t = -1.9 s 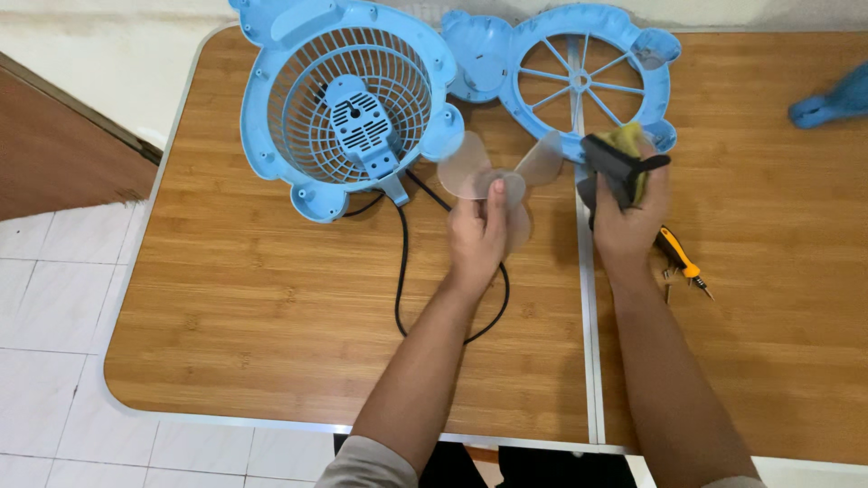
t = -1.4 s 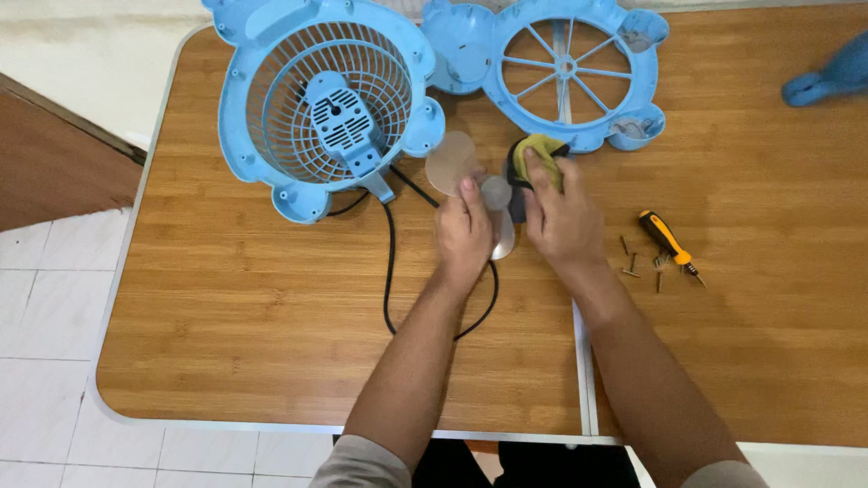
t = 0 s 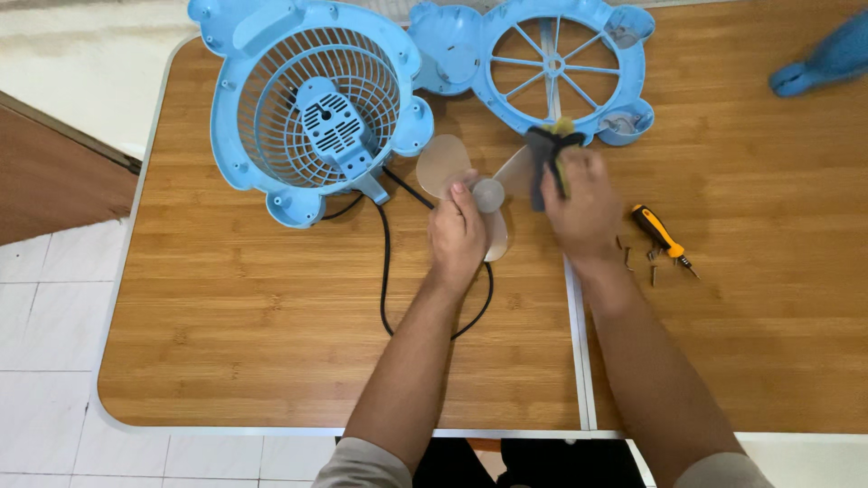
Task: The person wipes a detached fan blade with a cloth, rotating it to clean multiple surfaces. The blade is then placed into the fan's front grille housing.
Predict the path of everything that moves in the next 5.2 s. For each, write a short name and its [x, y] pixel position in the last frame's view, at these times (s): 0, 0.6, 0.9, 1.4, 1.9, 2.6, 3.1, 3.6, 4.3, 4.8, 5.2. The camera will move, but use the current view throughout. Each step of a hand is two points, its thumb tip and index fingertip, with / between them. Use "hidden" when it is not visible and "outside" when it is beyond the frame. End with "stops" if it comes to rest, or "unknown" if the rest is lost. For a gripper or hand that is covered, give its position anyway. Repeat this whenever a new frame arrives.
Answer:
gray and yellow cloth: [551, 156] [526, 169] [530, 164] [552, 155] [569, 149] [549, 170] [542, 176] [539, 175] [529, 171] [553, 161] [525, 167]
right hand: [548, 168]/[562, 152] [520, 201]/[515, 164] [523, 196]/[524, 154] [541, 181]/[546, 143] [561, 175]/[570, 149] [538, 189]/[560, 164] [532, 192]/[550, 164] [529, 193]/[548, 166] [518, 187]/[535, 157] [543, 172]/[555, 144] [523, 190]/[522, 153]

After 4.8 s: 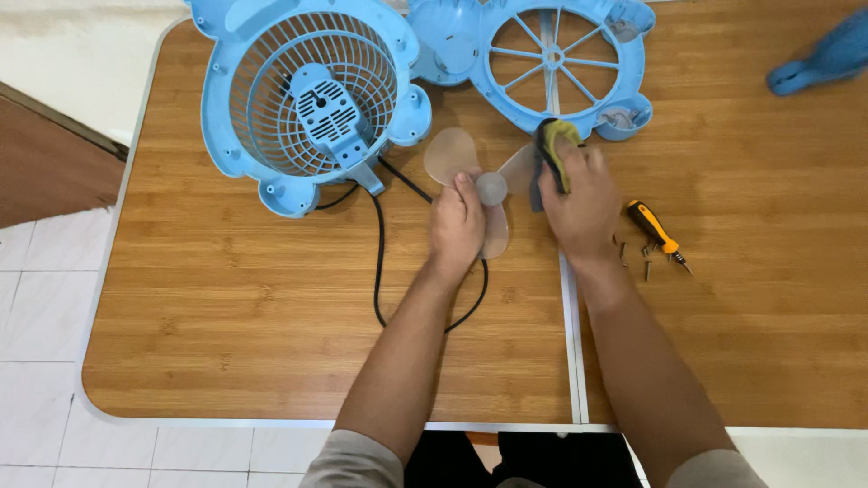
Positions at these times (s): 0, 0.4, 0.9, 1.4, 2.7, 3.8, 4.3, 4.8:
gray and yellow cloth: [553, 155] [525, 160] [520, 166] [586, 139] [509, 163] [565, 147] [518, 166] [514, 165]
left hand: [465, 173]/[481, 174] [466, 172]/[481, 174] [465, 171]/[483, 176] [465, 174]/[481, 179] [455, 174]/[469, 175] [446, 173]/[466, 173] [461, 174]/[476, 177] [460, 172]/[477, 172]
right hand: [544, 166]/[556, 138] [523, 183]/[523, 146] [520, 188]/[514, 153] [583, 151]/[600, 129] [509, 198]/[503, 159] [554, 175]/[561, 138] [516, 199]/[507, 159] [513, 198]/[500, 159]

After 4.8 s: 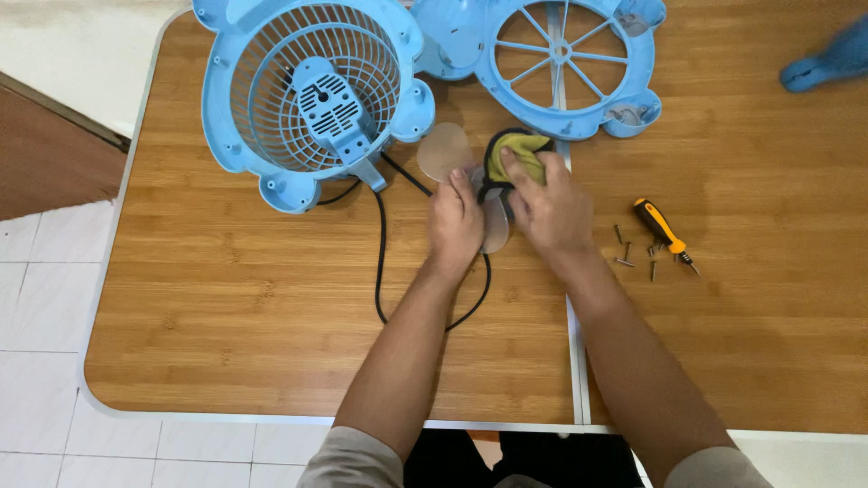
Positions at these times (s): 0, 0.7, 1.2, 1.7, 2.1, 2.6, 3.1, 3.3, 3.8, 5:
translucent three-blade fan propeller: [480, 182] [486, 178] [481, 178] [482, 175] [486, 173] [476, 167] [492, 177] [492, 180] [491, 179] [515, 202]
gray and yellow cloth: [515, 159] [562, 148] [557, 142] [519, 166] [561, 152] [511, 186] [529, 207] [553, 167] [521, 196] [558, 170]
left hand: [461, 166]/[478, 166] [460, 166]/[473, 166] [454, 167]/[475, 168] [455, 165]/[469, 161] [468, 168]/[473, 161] [477, 176]/[482, 163] [470, 170]/[468, 154] [473, 171]/[475, 166] [476, 172]/[478, 170] [473, 172]/[466, 152]
right hand: [515, 193]/[502, 153] [562, 166]/[578, 124] [552, 171]/[558, 133] [516, 195]/[520, 160] [558, 171]/[577, 132] [514, 203]/[520, 163] [525, 210]/[524, 207] [547, 181]/[544, 171] [526, 203]/[519, 186] [530, 195]/[549, 150]

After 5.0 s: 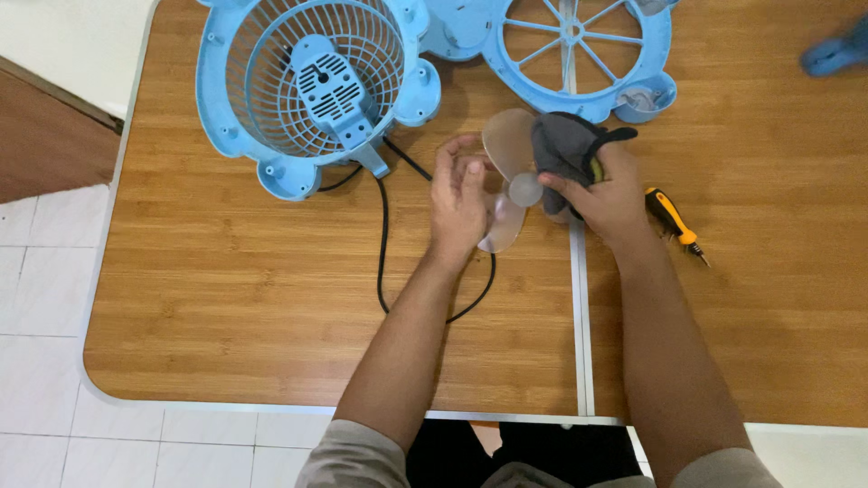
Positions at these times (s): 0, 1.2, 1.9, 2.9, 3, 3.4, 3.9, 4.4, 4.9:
translucent three-blade fan propeller: [523, 188] [496, 169] [495, 168] [506, 156] [512, 161] [535, 160] [523, 149] [524, 152] [533, 158]
gray and yellow cloth: [570, 155] [534, 177] [535, 173] [551, 160] [547, 166] [548, 160] [527, 176] [524, 185] [539, 163]
left hand: [481, 156]/[474, 135] [485, 166]/[504, 159] [482, 158]/[488, 152] [529, 179]/[503, 147] [521, 172]/[502, 143] [508, 175]/[512, 137] [497, 177]/[497, 135] [498, 176]/[498, 137] [501, 177]/[508, 140]
right hand: [539, 181]/[560, 134] [533, 198]/[541, 165] [528, 191]/[537, 147] [547, 182]/[552, 134] [541, 189]/[547, 138] [532, 179]/[549, 154] [520, 200]/[532, 185] [518, 208]/[529, 191] [526, 180]/[538, 161]

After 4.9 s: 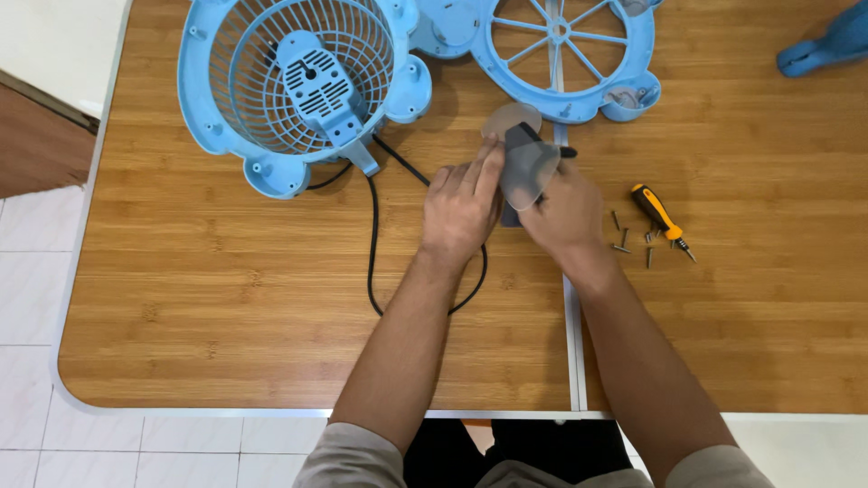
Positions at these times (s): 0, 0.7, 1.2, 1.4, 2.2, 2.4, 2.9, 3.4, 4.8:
translucent three-blade fan propeller: [519, 160] [477, 143] [473, 149] [477, 149] [479, 146] [483, 153] [472, 151] [482, 149] [484, 158]
gray and yellow cloth: [525, 165] [554, 157] [501, 169] [498, 183] [502, 175] [510, 196] [499, 179] [520, 159] [507, 200]
left hand: [488, 179]/[495, 142] [491, 157]/[466, 133] [466, 154]/[474, 179] [464, 149]/[470, 165] [470, 154]/[475, 179] [464, 153]/[466, 173] [462, 152]/[468, 151] [482, 163]/[483, 158] [462, 155]/[464, 162]
right hand: [512, 181]/[523, 164] [537, 173]/[552, 136] [503, 206]/[493, 168] [505, 221]/[492, 192] [502, 208]/[487, 169] [512, 219]/[491, 185] [505, 207]/[485, 169] [517, 189]/[510, 149] [506, 207]/[509, 180]

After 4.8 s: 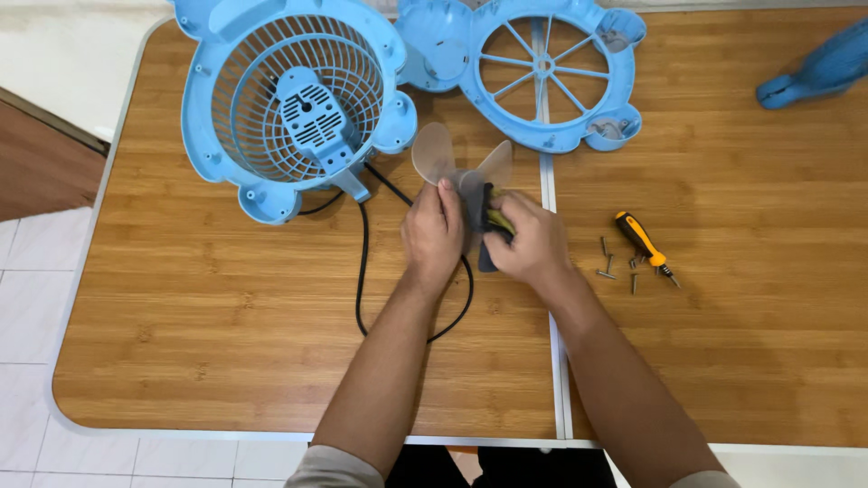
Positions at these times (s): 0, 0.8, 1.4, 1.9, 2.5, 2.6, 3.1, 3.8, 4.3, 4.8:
translucent three-blade fan propeller: [469, 184] [471, 185] [465, 173] [458, 174] [462, 174] [463, 174] [473, 163] [495, 162] [484, 182] [476, 168]
gray and yellow cloth: [494, 224] [512, 201] [484, 208] [489, 193] [494, 188] [496, 191] [539, 181] [580, 164] [598, 156] [499, 185]
left hand: [448, 182]/[451, 188] [447, 184]/[439, 160] [450, 180]/[454, 179] [453, 183]/[457, 193] [456, 184]/[459, 189] [457, 183]/[459, 193] [479, 189]/[448, 155] [480, 196]/[445, 151] [490, 193]/[470, 192] [483, 219]/[465, 197]
right hand: [493, 230]/[495, 204] [515, 208]/[518, 200] [493, 234]/[477, 208] [493, 223]/[487, 186] [497, 214]/[503, 174] [496, 213]/[501, 178] [534, 192]/[529, 156] [553, 178]/[564, 147] [565, 165]/[580, 136] [493, 220]/[491, 181]

